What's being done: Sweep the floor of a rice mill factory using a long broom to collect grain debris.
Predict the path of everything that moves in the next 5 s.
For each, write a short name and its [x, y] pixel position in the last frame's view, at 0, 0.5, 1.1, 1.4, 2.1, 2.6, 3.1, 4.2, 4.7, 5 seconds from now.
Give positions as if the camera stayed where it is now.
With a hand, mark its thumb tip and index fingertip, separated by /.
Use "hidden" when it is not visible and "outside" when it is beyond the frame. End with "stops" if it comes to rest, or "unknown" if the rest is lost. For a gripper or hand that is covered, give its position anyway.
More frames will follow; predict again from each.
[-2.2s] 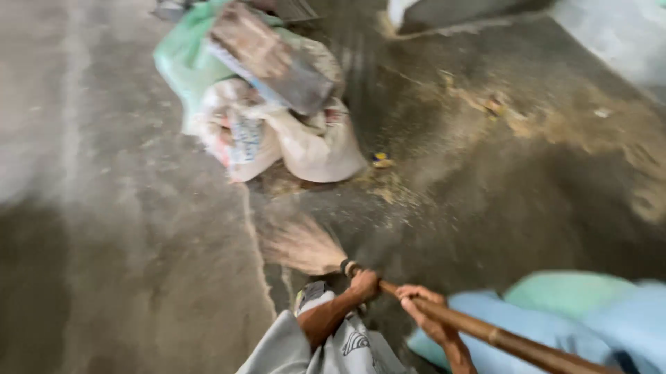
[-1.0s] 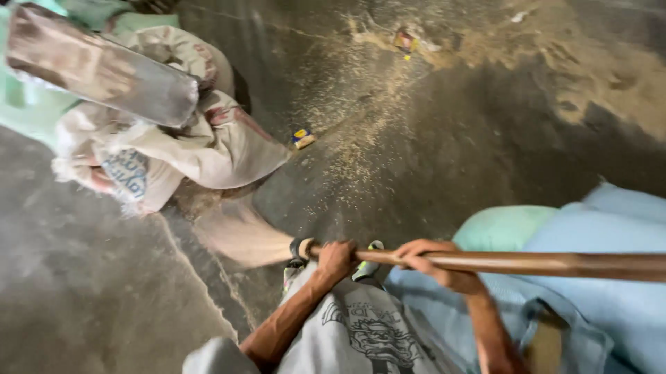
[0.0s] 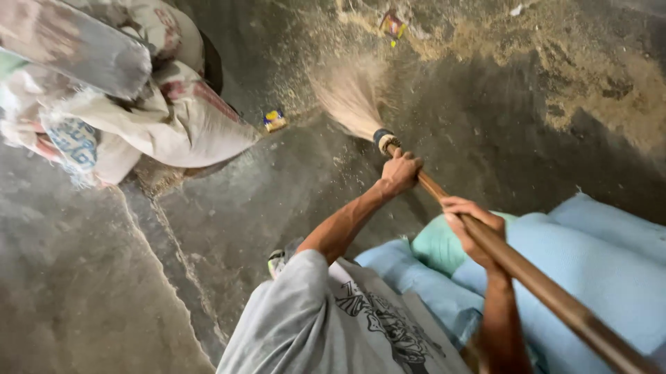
long-handled straw broom: [435, 191] [367, 207] [352, 142] [389, 113] [384, 60] [413, 151] [494, 111] [489, 159] [528, 84] [440, 85]
small blue and yellow packet: [275, 121] [275, 121] [275, 121] [279, 18] hidden hidden hidden hidden outside outside
left hand: [416, 177]/[419, 169] [337, 214]/[332, 211] [336, 159]/[332, 153] [375, 124]/[375, 122] [371, 83]/[370, 73] [383, 167]/[383, 163] [459, 108]/[463, 100] [455, 174]/[449, 173] [486, 90]/[485, 84] [398, 98]/[396, 90]
right hand: [448, 216]/[449, 211] [394, 205]/[387, 206] [356, 117]/[353, 125] [393, 82]/[389, 85] [427, 13]/[420, 30] [436, 119]/[431, 127] [528, 97]/[522, 99] [513, 138]/[509, 137] [573, 72]/[569, 71] [485, 59]/[480, 62]

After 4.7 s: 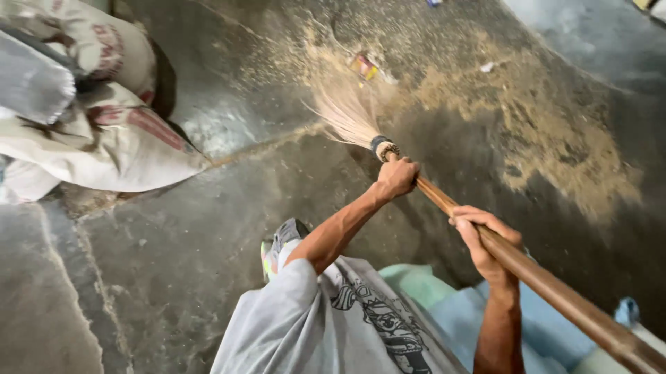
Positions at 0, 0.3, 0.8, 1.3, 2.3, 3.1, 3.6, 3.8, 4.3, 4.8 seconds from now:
long-handled straw broom: [439, 197] [354, 179] [283, 141] [349, 116] [276, 56] [387, 53] [403, 4] outside outside outside
left hand: [412, 180]/[413, 173] [326, 171]/[325, 162] [272, 152]/[267, 137] [342, 120]/[346, 117] [261, 67]/[258, 58] [369, 63]/[372, 60] [395, 28]/[401, 18] [337, 8]/outside [213, 16]/[211, 7] outside
right hand: [460, 221]/[458, 217] [376, 188]/[372, 187] [257, 127]/[253, 124] [333, 90]/[335, 90] [264, 29]/[263, 24] [379, 23]/[380, 23] outside outside outside outside

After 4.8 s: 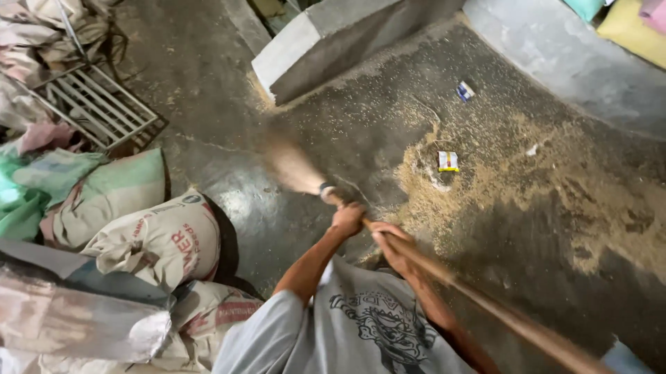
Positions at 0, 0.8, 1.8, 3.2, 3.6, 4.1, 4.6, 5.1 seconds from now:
long-handled straw broom: [381, 233] [400, 208] [445, 161] [430, 62] [458, 76] [407, 166] [256, 201] [281, 165]
left hand: [361, 222]/[364, 214] [385, 205]/[388, 194] [422, 160]/[422, 154] [393, 91]/[393, 90] [437, 87]/[437, 86] [399, 175]/[401, 174] [251, 219]/[259, 224] [283, 169]/[289, 171]
right hand: [375, 236]/[373, 230] [410, 218]/[408, 214] [449, 148]/[447, 146] [433, 23]/[428, 26] [472, 34]/[472, 36] [406, 163]/[405, 163] [221, 171]/[224, 173] [283, 155]/[284, 157]

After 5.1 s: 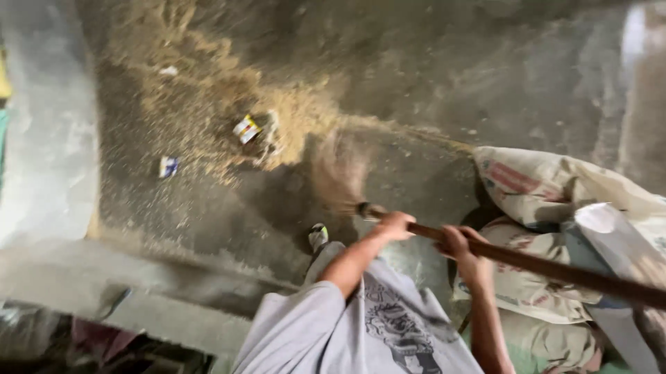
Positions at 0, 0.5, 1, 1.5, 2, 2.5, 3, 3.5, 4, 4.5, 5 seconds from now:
long-handled straw broom: [432, 234] [297, 230] [411, 241] [465, 252] [297, 198] [213, 193] [343, 201] [336, 201] [206, 211] [295, 171] [394, 167]
left hand: [415, 235]/[411, 229] [270, 233]/[267, 232] [394, 221]/[391, 216] [450, 234]/[446, 229] [292, 199]/[287, 197] [210, 184]/[200, 183] [352, 192]/[349, 184] [340, 200]/[337, 195] [205, 210]/[200, 212] [295, 166]/[294, 155] [394, 167]/[397, 159]
right hand: [451, 231]/[444, 231] [293, 228]/[290, 228] [429, 262]/[423, 254] [470, 248]/[467, 243] [281, 195]/[280, 193] [194, 196]/[193, 189] [341, 227]/[344, 219] [320, 199]/[322, 195] [188, 207]/[190, 205] [291, 177]/[290, 173] [393, 165]/[395, 161]

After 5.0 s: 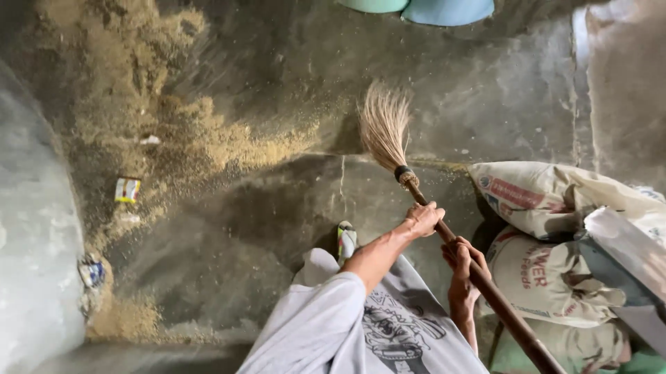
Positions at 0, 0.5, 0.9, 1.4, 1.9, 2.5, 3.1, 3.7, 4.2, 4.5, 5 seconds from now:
long-handled straw broom: [447, 235] [338, 211] [214, 235] [270, 202] [373, 218] [333, 162] [221, 164] [359, 124] [307, 119] [206, 126] [121, 101]
red, yellow and white wrapper: [127, 190] [127, 190] [127, 190] [127, 190] [127, 190] [127, 190] [127, 190] [127, 190] [127, 190] [127, 190] outside
left hand: [436, 226]/[437, 218] [332, 212]/[326, 210] [208, 239]/[199, 238] [269, 198]/[265, 196] [370, 213]/[376, 199] [330, 170]/[326, 162] [219, 169]/[213, 171] [358, 128]/[357, 122] [310, 120]/[309, 118] [213, 132]/[210, 128] [140, 115]/[138, 109]
right hand: [463, 247]/[460, 239] [337, 206]/[334, 204] [197, 235]/[195, 232] [277, 207]/[275, 202] [374, 233]/[376, 226] [327, 153]/[326, 150] [219, 150]/[213, 148] [363, 125]/[362, 121] [300, 112]/[302, 108] [198, 113]/[195, 112] [100, 89]/[96, 88]

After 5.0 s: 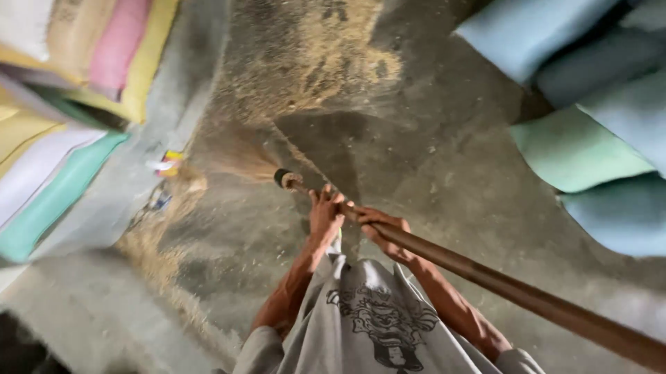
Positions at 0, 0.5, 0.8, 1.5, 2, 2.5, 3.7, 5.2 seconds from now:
long-handled straw broom: [354, 214] [446, 240] [472, 251] [384, 170] [408, 141] [508, 170] [374, 67] [432, 33]
left hand: [347, 211]/[348, 203] [441, 230]/[443, 222] [459, 243]/[467, 240] [367, 177]/[368, 170] [393, 136]/[388, 132] [489, 171]/[490, 165] [361, 85]/[360, 75] [415, 58]/[415, 54]
right hand: [365, 229]/[360, 221] [453, 254]/[452, 248] [485, 264]/[485, 256] [402, 160]/[394, 153] [423, 142]/[418, 137] [527, 175]/[528, 169] [389, 45]/[383, 44] [460, 2]/[454, 4]

